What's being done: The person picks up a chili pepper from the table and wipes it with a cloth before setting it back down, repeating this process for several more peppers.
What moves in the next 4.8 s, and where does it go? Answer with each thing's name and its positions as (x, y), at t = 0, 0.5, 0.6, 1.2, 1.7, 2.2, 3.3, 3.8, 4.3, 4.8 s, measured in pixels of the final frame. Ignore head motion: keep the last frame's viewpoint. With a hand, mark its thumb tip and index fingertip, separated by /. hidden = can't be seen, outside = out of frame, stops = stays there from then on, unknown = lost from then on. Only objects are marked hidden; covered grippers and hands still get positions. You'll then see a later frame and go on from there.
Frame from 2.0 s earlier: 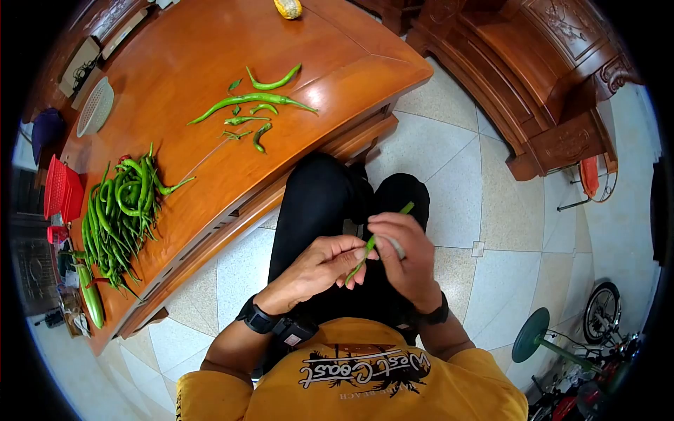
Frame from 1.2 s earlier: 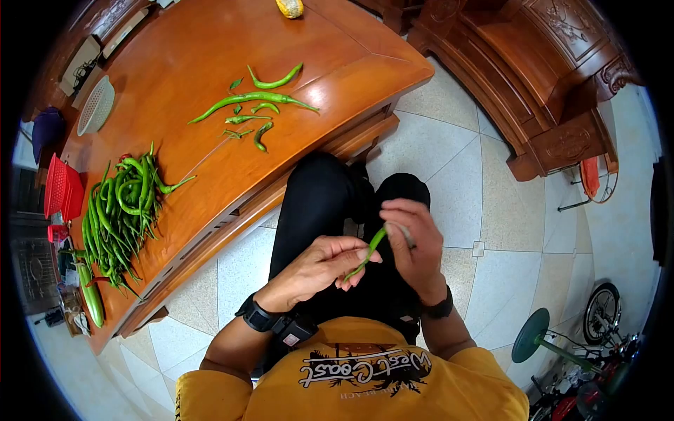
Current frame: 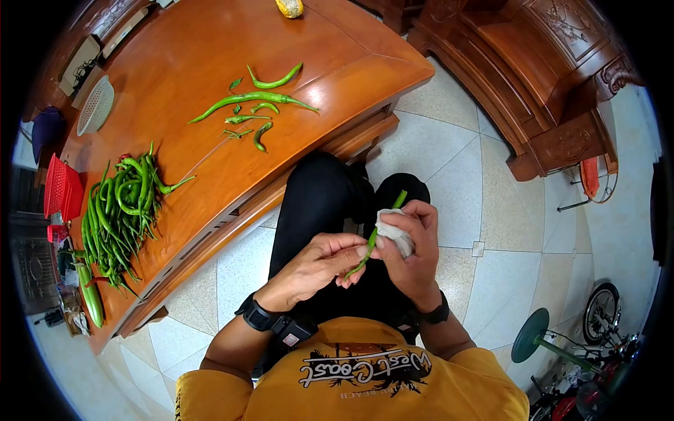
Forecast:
short green chili pepper: (375, 234) (378, 230) (377, 231) (379, 237) (383, 232) (380, 237) (377, 243) (376, 246) (377, 247) (381, 244)
white cloth: (395, 233) (405, 225) (403, 228) (404, 235) (412, 227) (405, 231) (397, 236) (395, 238) (395, 241) (404, 232)
left hand: (365, 247)/(377, 259) (366, 250)/(378, 259) (367, 251)/(378, 257) (370, 256)/(377, 252) (369, 259)/(376, 249) (372, 265)/(375, 256) stops
right hand: (378, 234)/(381, 222) (389, 225)/(400, 205) (386, 229)/(396, 211) (389, 233)/(396, 219) (397, 224)/(402, 210) (392, 224)/(397, 212) (384, 232)/(388, 221) (383, 236)/(385, 224) (382, 239)/(385, 225) (389, 229)/(392, 217)

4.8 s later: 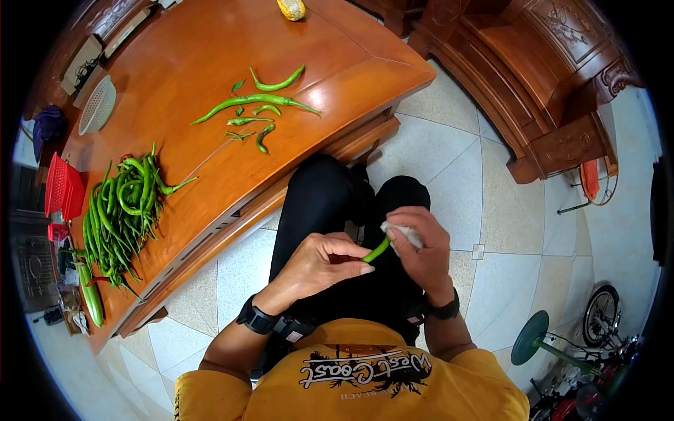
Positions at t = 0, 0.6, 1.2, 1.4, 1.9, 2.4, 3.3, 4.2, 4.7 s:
short green chili pepper: (382, 246) (378, 245) (359, 242) (280, 209) (96, 194) (87, 205) hidden hidden hidden
long green chili pepper: (256, 98) (256, 98) (256, 98) (256, 98) (256, 98) (256, 98) (228, 106) (340, 194) (334, 221)
white cloth: (404, 235) (401, 236) (400, 233) (401, 234) (400, 231) (404, 227) (418, 232) (405, 242) (392, 233)
left hand: (370, 269)/(373, 257) (368, 264)/(371, 253) (342, 262)/(349, 251) (265, 236)/(270, 222) (111, 201)/(104, 200) (148, 194)/(137, 181) (267, 106)/(273, 104) (310, 205)/(319, 191) (290, 241)/(290, 224)
right hand: (390, 231)/(393, 220) (385, 233)/(389, 220) (392, 228)/(392, 217) (392, 227)/(392, 217) (392, 223)/(391, 214) (395, 221)/(395, 212) (409, 225)/(409, 216) (394, 237)/(399, 225) (382, 232)/(384, 216)

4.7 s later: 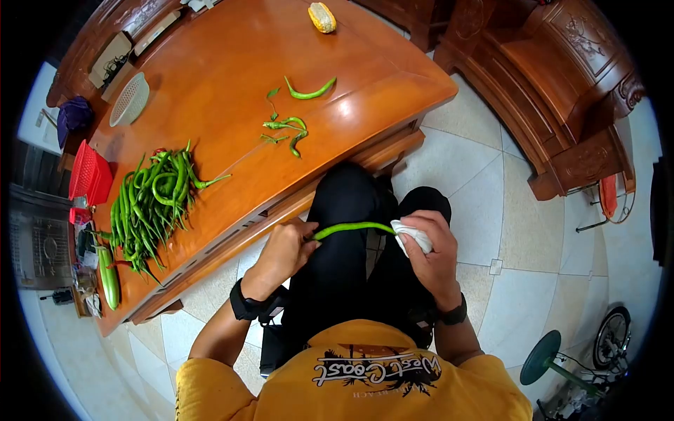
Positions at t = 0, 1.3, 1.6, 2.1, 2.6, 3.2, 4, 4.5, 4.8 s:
long green chili pepper: (358, 225) (377, 240) (391, 227) (397, 236) (397, 244) (399, 244) (404, 230) (412, 218) (403, 228)
white cloth: (413, 237) (397, 245) (431, 225) (411, 243) (440, 219) (440, 226) (420, 236) (405, 248) (430, 226)
left hand: (316, 241)/(316, 225) (365, 251)/(376, 235) (355, 250)/(366, 228) (375, 257)/(385, 239) (363, 265)/(376, 248) (360, 264)/(374, 246) (375, 255)/(387, 238) (374, 253)/(381, 240) (371, 248)/(382, 247)
right hand: (403, 236)/(406, 220) (390, 240)/(389, 228) (426, 218)/(427, 207) (404, 237)/(406, 224) (434, 215)/(434, 203) (436, 220)/(437, 208) (414, 228)/(416, 214) (396, 244)/(397, 233) (425, 221)/(427, 208)

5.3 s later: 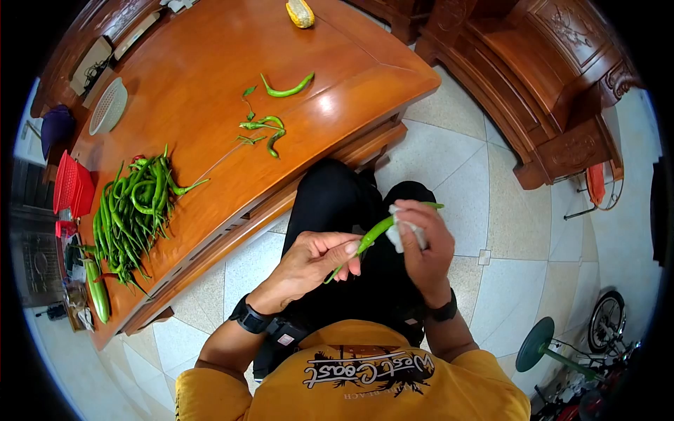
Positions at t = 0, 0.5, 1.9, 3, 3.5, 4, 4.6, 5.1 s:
long green chili pepper: (386, 223) (396, 219) (392, 222) (390, 225) (385, 226) (387, 225) (387, 236) (384, 239)
white cloth: (406, 230) (382, 251) (410, 229) (409, 229) (400, 240) (419, 220) (418, 225) (398, 247)
left hand: (356, 245)/(370, 245) (356, 242)/(371, 234) (352, 247)/(368, 243) (351, 250)/(367, 251) (350, 251)/(365, 253) (354, 263)/(363, 249) (357, 277)/(359, 267) (355, 266)/(354, 257)
right hand: (402, 223)/(402, 211) (373, 245)/(371, 234) (403, 222)/(402, 210) (403, 222)/(402, 210) (393, 231)/(392, 220) (414, 216)/(414, 204) (414, 216)/(414, 206) (390, 238)/(389, 226)

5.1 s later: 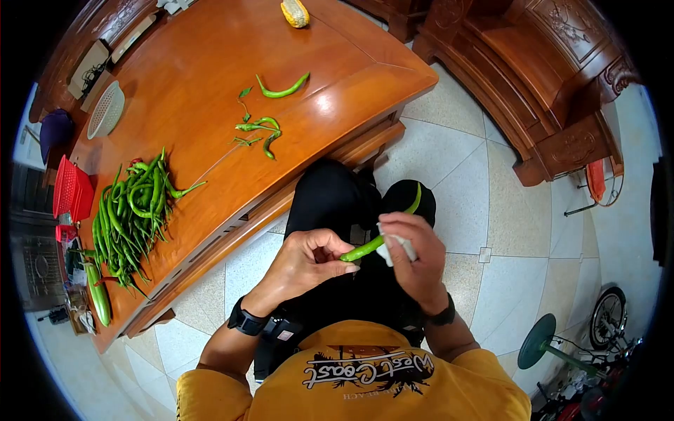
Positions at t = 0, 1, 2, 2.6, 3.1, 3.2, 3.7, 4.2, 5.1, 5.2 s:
long green chili pepper: (381, 239) (393, 242) (397, 212) (387, 206) (390, 219) (389, 221) (385, 234) (386, 231) (383, 230) (407, 215)
white cloth: (396, 247) (425, 222) (393, 234) (369, 238) (428, 203) (426, 205) (403, 222) (405, 221) (400, 219) (378, 235)
left hand: (353, 267)/(352, 257) (348, 265)/(348, 256) (364, 261)/(370, 252) (358, 254)/(370, 248) (350, 261)/(364, 251) (349, 262)/(363, 248) (349, 262)/(361, 245) (340, 262)/(351, 241) (335, 253)/(347, 238) (341, 251)/(353, 239)
right hand: (387, 238)/(386, 227) (424, 214)/(423, 202) (406, 234)/(392, 218) (368, 250)/(377, 236) (425, 203)/(430, 192) (424, 205)/(428, 195) (399, 227)/(405, 216) (403, 226)/(406, 217) (397, 224)/(399, 214) (374, 243)/(375, 232)

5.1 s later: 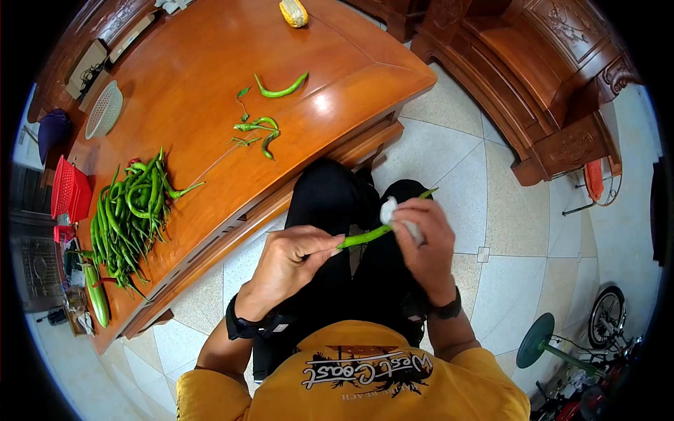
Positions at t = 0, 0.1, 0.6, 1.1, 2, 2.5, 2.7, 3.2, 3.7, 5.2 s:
long green chili pepper: (382, 229) (406, 215) (393, 207) (411, 209) (393, 214) (395, 208) (394, 208) (397, 211) (405, 210) (151, 153)
white cloth: (399, 219) (377, 235) (392, 227) (371, 242) (418, 216) (397, 230) (406, 227) (438, 208) (377, 244) (414, 215)
left hand: (333, 254)/(346, 238) (340, 251)/(352, 239) (339, 241)/(343, 230) (351, 238)/(364, 243) (343, 258)/(352, 265) (344, 256)/(353, 263) (343, 258)/(351, 263) (343, 262)/(348, 263) (355, 257)/(359, 254) (151, 193)/(150, 189)
right hand: (396, 224)/(398, 214) (373, 243)/(374, 232) (390, 232)/(391, 224) (369, 250)/(369, 243) (411, 218)/(414, 212) (386, 236)/(391, 228) (396, 226)/(403, 210) (434, 205)/(439, 192) (369, 244)/(369, 230) (411, 211)/(412, 203)

